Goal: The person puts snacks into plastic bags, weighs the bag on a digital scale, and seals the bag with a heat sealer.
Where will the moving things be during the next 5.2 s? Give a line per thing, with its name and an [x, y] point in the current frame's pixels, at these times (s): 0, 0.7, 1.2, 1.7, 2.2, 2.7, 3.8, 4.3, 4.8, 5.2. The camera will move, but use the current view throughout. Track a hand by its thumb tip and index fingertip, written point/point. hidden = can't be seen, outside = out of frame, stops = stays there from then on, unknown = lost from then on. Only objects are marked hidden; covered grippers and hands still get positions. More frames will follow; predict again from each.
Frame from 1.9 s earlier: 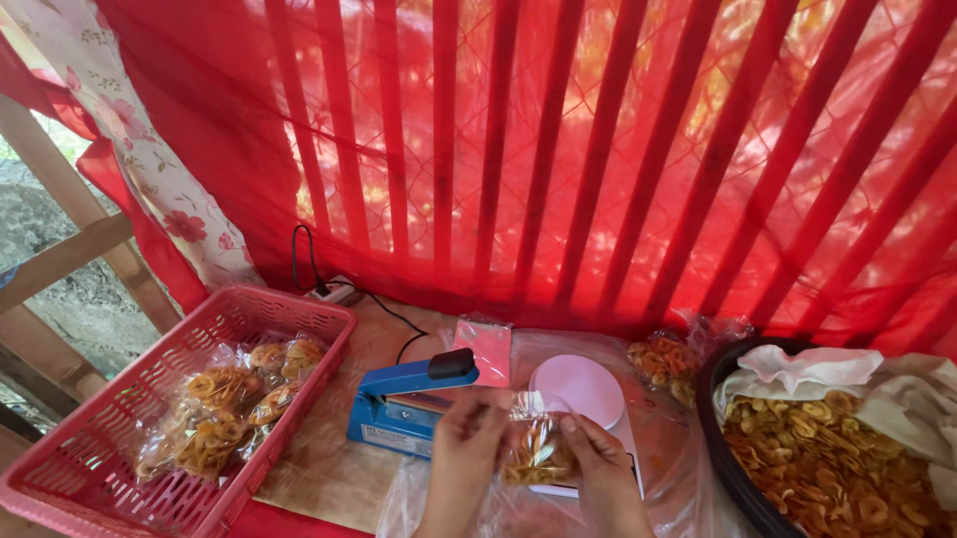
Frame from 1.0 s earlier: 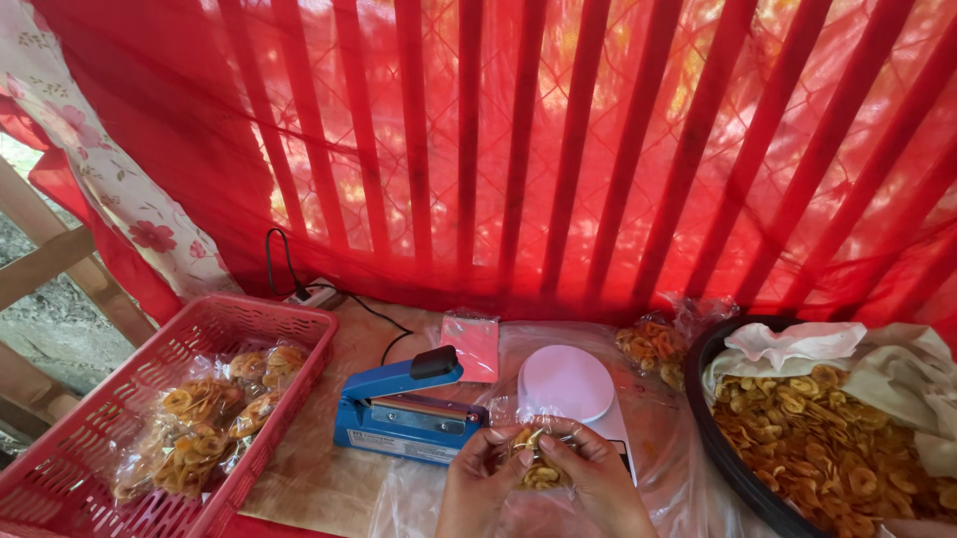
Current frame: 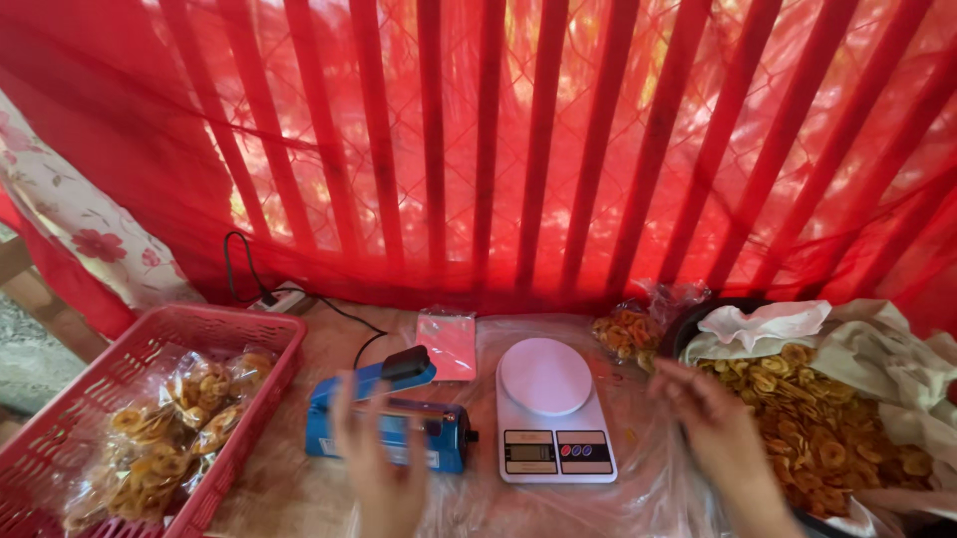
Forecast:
pink pack of empty plastic bags: [446, 344] [446, 344] [446, 344] [440, 349] [446, 358] [537, 302] [565, 372] [636, 349] [601, 364] [594, 379]
white digital kitchen scale: [552, 408] [552, 408] [552, 408] [552, 408] [552, 408] [552, 408] [552, 408] [546, 402] [521, 393] [519, 387]
left hand: [412, 419]/[381, 383] [543, 404]/[546, 381] [545, 408]/[536, 379] [532, 427]/[512, 385] [539, 412]/[523, 375] [538, 384]/[497, 353] [531, 378]/[539, 375] [622, 497]/[621, 447] [593, 469]/[584, 425] [606, 478]/[599, 438]
right hand: [675, 389]/[662, 366] [615, 388]/[615, 382] [546, 352]/[540, 336] [458, 341]/[460, 306] [458, 334]/[456, 329] [577, 279]/[576, 275] [623, 368]/[616, 349] [678, 347]/[694, 338] [615, 389]/[632, 374] [621, 435]/[618, 421]

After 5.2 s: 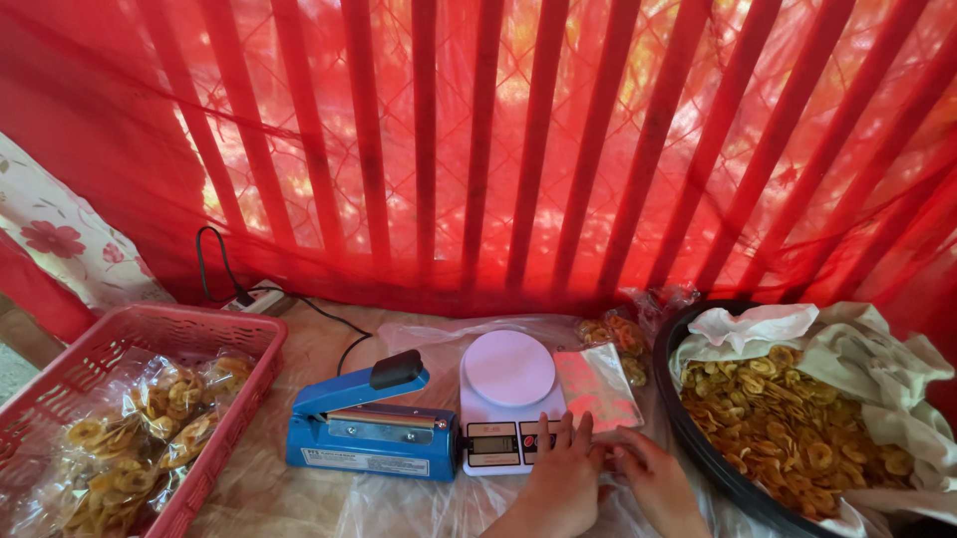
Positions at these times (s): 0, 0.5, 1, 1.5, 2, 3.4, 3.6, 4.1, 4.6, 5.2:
small clear chip packet: [618, 332] [618, 332] [607, 328] [628, 308] [654, 343] [777, 386] [778, 394] [788, 413] [711, 311] [659, 315]
left hand: [603, 495]/[595, 453] [589, 473]/[585, 441] [593, 440]/[593, 418] [605, 321]/[606, 318] [665, 346]/[650, 336] [746, 378]/[743, 373] [734, 397]/[726, 374] [660, 371]/[660, 355] [671, 535]/[676, 491] [659, 528]/[661, 514]
right hand: [617, 449]/[613, 434] [629, 393]/[626, 357] [621, 335]/[620, 318] [667, 319]/[670, 300] [666, 358]/[664, 343] [804, 366]/[776, 358] [815, 366]/[799, 356] [812, 416]/[793, 387] [747, 292]/[749, 282] [617, 338]/[620, 340]

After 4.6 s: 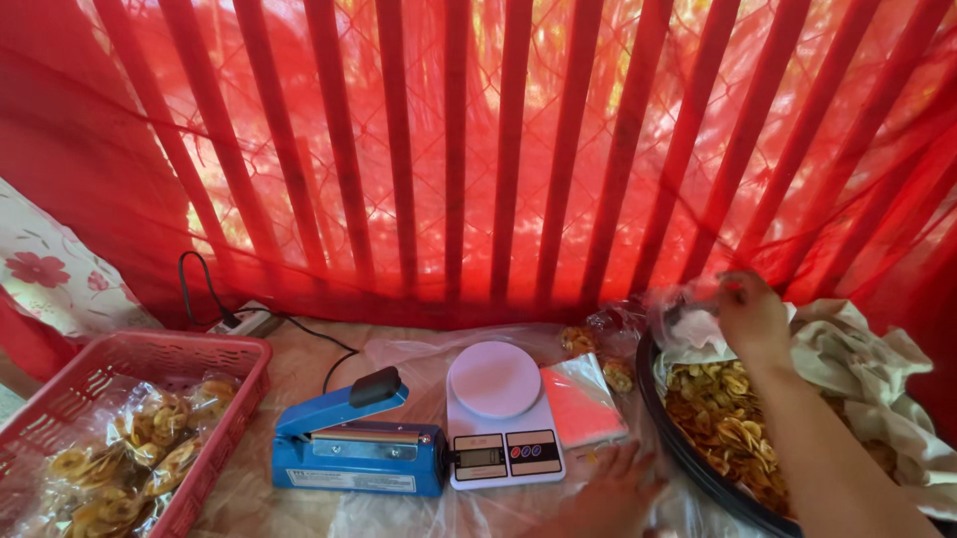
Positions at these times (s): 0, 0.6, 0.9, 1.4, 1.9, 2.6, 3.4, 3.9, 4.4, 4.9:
small clear chip packet: [688, 303] [641, 310] [624, 318] hidden hidden hidden hidden hidden hidden hidden
small clear chip packet: [618, 374] [618, 374] [603, 363] [569, 321] [554, 321] [663, 382] [709, 375] [712, 392] [705, 392] [724, 394]
left hand: [658, 524]/[662, 481] [648, 518]/[650, 504] [609, 437]/[609, 433] [560, 344]/[551, 327] [552, 320]/[546, 321] [683, 379]/[676, 357] [717, 366]/[714, 367] [714, 377]/[708, 375] [701, 361]/[705, 362] [728, 379]/[722, 375]
right hand: [720, 284]/[722, 273] [601, 334]/[604, 336] [596, 363]/[597, 351] [596, 318]/[593, 323] [607, 309]/[611, 287] [691, 389]/[690, 372] [728, 359]/[735, 355] [713, 377]/[709, 364] [715, 388]/[711, 364] [733, 372]/[734, 361]

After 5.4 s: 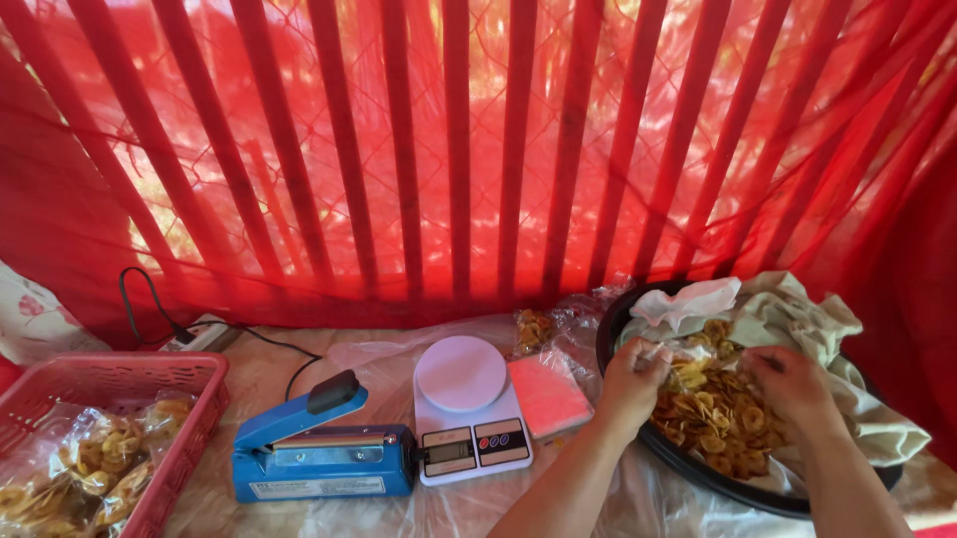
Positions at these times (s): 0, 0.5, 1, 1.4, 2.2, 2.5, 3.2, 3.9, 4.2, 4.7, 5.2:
small clear chip packet: [700, 362] [693, 351] [707, 364] [695, 360] [587, 301] [584, 292] hidden hidden hidden hidden hidden
small clear chip packet: [534, 329] [534, 329] [534, 329] [534, 329] [529, 325] [526, 304] [548, 306] [579, 360] [593, 381] [664, 371] [703, 367]
crumpled clear plastic wrappers: [582, 315] [582, 315] [582, 315] [582, 315] [582, 315] [557, 307] [545, 288] [553, 305] stops
left hand: [670, 354]/[662, 361] [683, 368]/[677, 364] [701, 381]/[691, 375] [660, 354]/[659, 346] [541, 341]/[509, 309] [524, 309]/[509, 298] [517, 316]/[495, 290] [580, 330]/[576, 337] [604, 358]/[590, 364] [662, 344]/[656, 340] [681, 374]/[670, 375]
right hand: [745, 353]/[742, 352] [732, 349]/[722, 338] [733, 366]/[730, 356] [735, 364]/[728, 348] [574, 319]/[577, 305] [575, 312]/[570, 297] [567, 290]/[566, 286] [586, 345]/[594, 329] [604, 371]/[602, 362] [671, 345]/[678, 339] [739, 340]/[746, 341]

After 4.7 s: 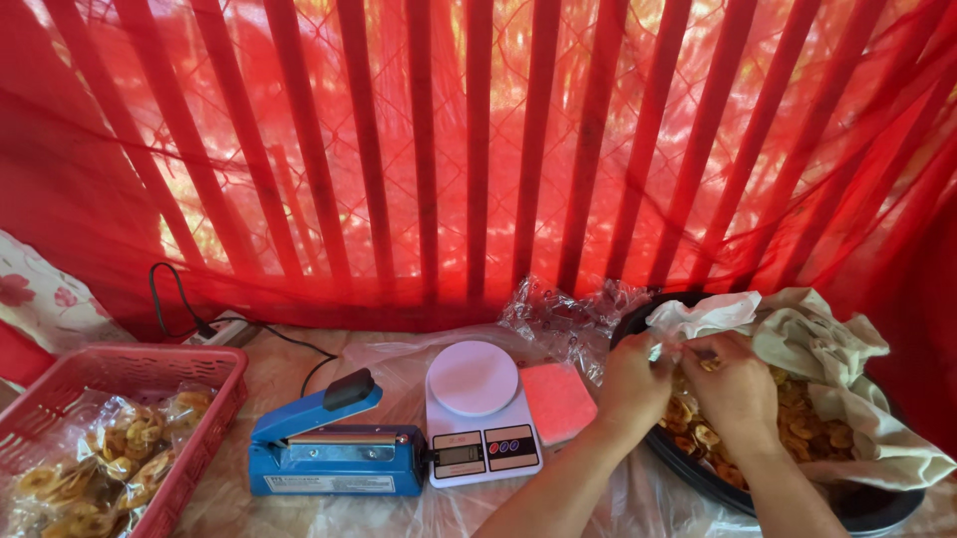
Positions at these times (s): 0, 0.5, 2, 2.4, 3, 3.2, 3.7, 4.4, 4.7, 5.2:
small clear chip packet: [674, 377] [714, 376] [719, 377] [726, 400] [716, 389] [719, 398] [733, 372] [589, 290] [590, 320] hidden
crumpled clear plastic wrappers: [568, 314] [568, 314] [568, 314] [568, 314] [568, 314] [568, 314] [568, 314] [550, 305] [571, 316] [591, 313]
left hand: [675, 351]/[669, 346] [693, 381]/[682, 383] [696, 379]/[699, 377] [695, 368]/[696, 363] [701, 366]/[695, 354] [713, 365]/[715, 357] [728, 354]/[734, 334] [533, 317]/[517, 299] [577, 303]/[574, 292] [575, 305]/[597, 318]
right hand: [684, 352]/[691, 346] [755, 351]/[762, 352] [757, 349]/[751, 345] [757, 360]/[742, 353] [763, 400]/[744, 369] [754, 398]/[743, 387] [760, 400]/[757, 381] [601, 294]/[599, 283] [605, 321]/[605, 310] [584, 344]/[572, 335]

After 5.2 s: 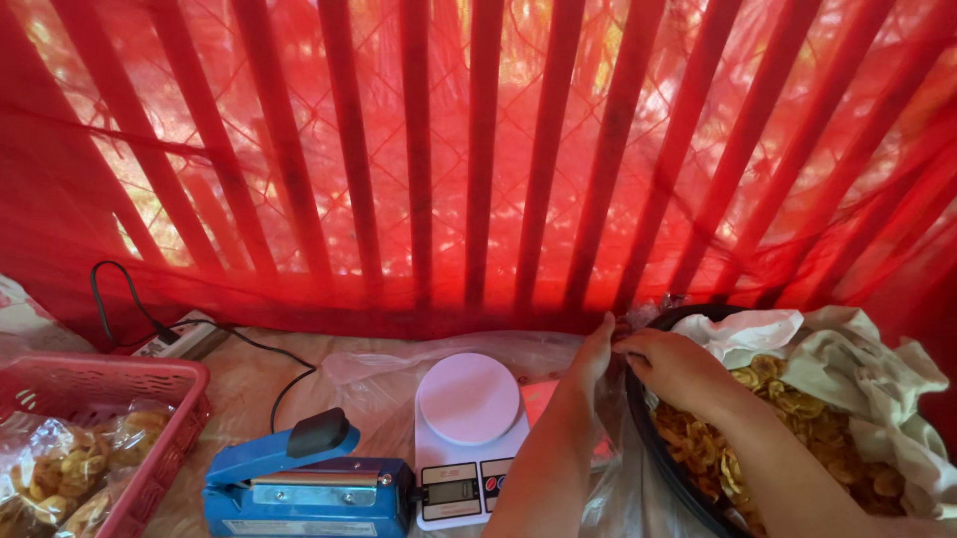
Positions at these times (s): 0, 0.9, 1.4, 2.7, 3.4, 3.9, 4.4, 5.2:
single empty clear plastic bag: hidden hidden hidden hidden hidden [596, 425] [641, 431] [561, 494]
left hand: [616, 306]/[639, 322] [600, 317]/[600, 326] [646, 297]/[663, 319] [580, 442]/[584, 432] [579, 417]/[581, 417] [580, 422]/[594, 405] [588, 447]/[605, 420] [568, 435]/[558, 460]
right hand: [633, 357]/[618, 345] [600, 407]/[595, 381] [581, 389]/[589, 361] [613, 430]/[605, 420] [606, 442]/[595, 412] [612, 451]/[608, 438] [679, 393]/[665, 386] [564, 474]/[569, 438]

